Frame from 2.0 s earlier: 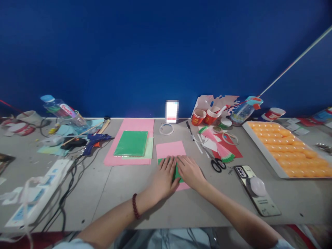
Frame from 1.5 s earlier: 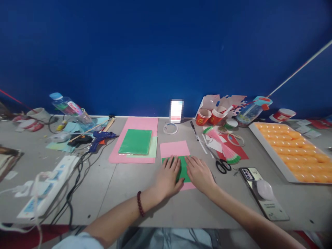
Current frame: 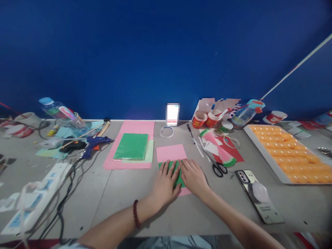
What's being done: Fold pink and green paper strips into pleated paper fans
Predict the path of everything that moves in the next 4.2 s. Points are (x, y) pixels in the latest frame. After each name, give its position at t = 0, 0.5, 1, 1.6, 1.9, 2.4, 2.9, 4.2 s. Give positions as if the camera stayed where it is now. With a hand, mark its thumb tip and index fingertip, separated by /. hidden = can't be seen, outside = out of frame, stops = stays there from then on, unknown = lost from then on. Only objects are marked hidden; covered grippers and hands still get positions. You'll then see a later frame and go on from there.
left hand: (180, 184)/(180, 167) (181, 186)/(175, 166) (168, 175)/(169, 169) (166, 177)/(168, 169) (163, 178)/(168, 169) (164, 177)/(167, 169) (164, 177)/(167, 169) (162, 165)/(165, 164)
right hand: (183, 170)/(178, 161) (184, 171)/(178, 161) (183, 171)/(179, 163) (184, 172)/(181, 163) (185, 172)/(182, 163) (188, 168)/(184, 163) (190, 167)/(184, 163) (190, 162)/(187, 162)

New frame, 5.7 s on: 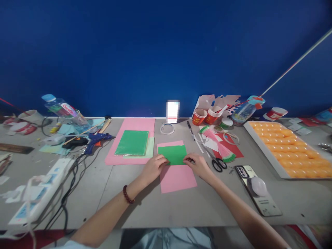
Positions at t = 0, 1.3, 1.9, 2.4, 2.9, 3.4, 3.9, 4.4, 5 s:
green paper sheet: (173, 155) (172, 154) (172, 153) (172, 153) (172, 153) (172, 152) (174, 150) (182, 151) (179, 173)
left hand: (165, 162)/(169, 165) (166, 160)/(168, 162) (173, 168)/(179, 166) (181, 166)/(182, 166) (182, 166)/(183, 166) (181, 164)/(181, 165) (182, 161)/(179, 163) (179, 162)/(179, 157) (171, 165)/(175, 162)
right hand: (185, 160)/(184, 162) (185, 159)/(185, 159) (185, 159)/(185, 159) (188, 156)/(186, 156) (196, 162)/(187, 164) (188, 162)/(186, 162) (189, 160)/(186, 161) (189, 164)/(184, 160) (175, 162)/(174, 161)

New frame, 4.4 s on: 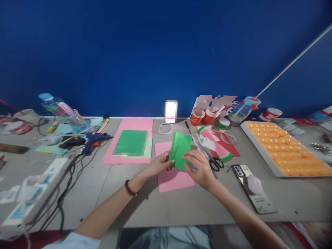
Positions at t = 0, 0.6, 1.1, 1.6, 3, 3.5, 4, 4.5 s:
green paper sheet: (180, 150) (176, 173) (172, 168) (171, 168) (170, 167) (170, 168) (169, 175) (168, 171)
left hand: (176, 161)/(177, 157) (169, 164)/(173, 162) (164, 157)/(165, 156) (164, 157)/(164, 157) (163, 156)/(165, 157) (164, 159)/(166, 157) (165, 158)/(164, 162) (162, 155)/(158, 165)
right hand: (186, 163)/(182, 159) (173, 161)/(172, 161) (171, 158)/(170, 158) (170, 157)/(169, 158) (171, 157)/(170, 159) (170, 158)/(169, 160) (168, 159)/(168, 162) (168, 161)/(169, 161)

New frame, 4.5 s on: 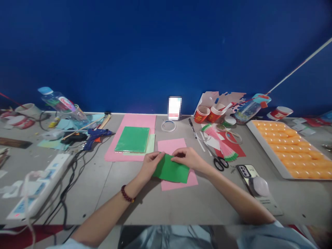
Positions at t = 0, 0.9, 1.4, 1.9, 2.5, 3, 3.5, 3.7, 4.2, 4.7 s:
green paper sheet: (171, 170) (171, 169) (173, 173) (173, 173) (173, 172) (172, 167) (171, 169) (174, 174) (174, 176) (174, 170)
left hand: (165, 153)/(161, 164) (166, 157)/(165, 159) (170, 161)/(170, 164) (169, 160)/(169, 164) (169, 161)/(168, 161) (168, 159)/(168, 159) (168, 159)/(168, 159) (169, 159)/(169, 160) (171, 163)/(171, 167) (171, 162)/(171, 165)

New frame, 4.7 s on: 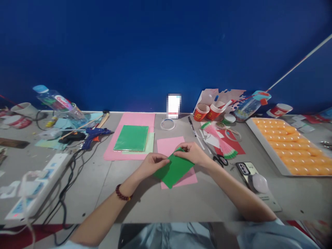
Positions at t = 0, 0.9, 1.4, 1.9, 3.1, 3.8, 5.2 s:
green paper sheet: (174, 169) (175, 174) (172, 178) (173, 178) (172, 178) (170, 179) (174, 167)
left hand: (170, 161)/(171, 163) (171, 162)/(171, 165) (171, 162)/(169, 168) (171, 161)/(169, 167) (172, 162)/(169, 168) (168, 160)/(164, 169) (171, 161)/(171, 165)
right hand: (174, 154)/(174, 155) (172, 154)/(173, 158) (172, 154)/(171, 158) (172, 151)/(171, 159) (172, 158)/(173, 161) (171, 155)/(175, 162) (175, 152)/(175, 153)

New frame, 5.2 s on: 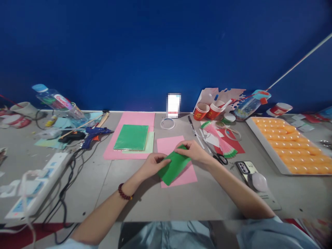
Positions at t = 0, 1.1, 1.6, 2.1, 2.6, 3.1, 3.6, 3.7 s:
green paper sheet: (174, 166) (175, 157) (179, 161) (182, 162) stops
left hand: (171, 161)/(171, 164) (161, 148)/(162, 155) (165, 156)/(162, 159) (176, 173)/(181, 166) (174, 167)/(179, 162) (175, 171)/(180, 164) stops
right hand: (175, 151)/(175, 153) (182, 139)/(180, 145) (179, 144)/(178, 143) (178, 144)/(175, 140) (174, 151)/(172, 148) (177, 150)/(177, 151) (176, 143)/(176, 145) (176, 143)/(176, 145)

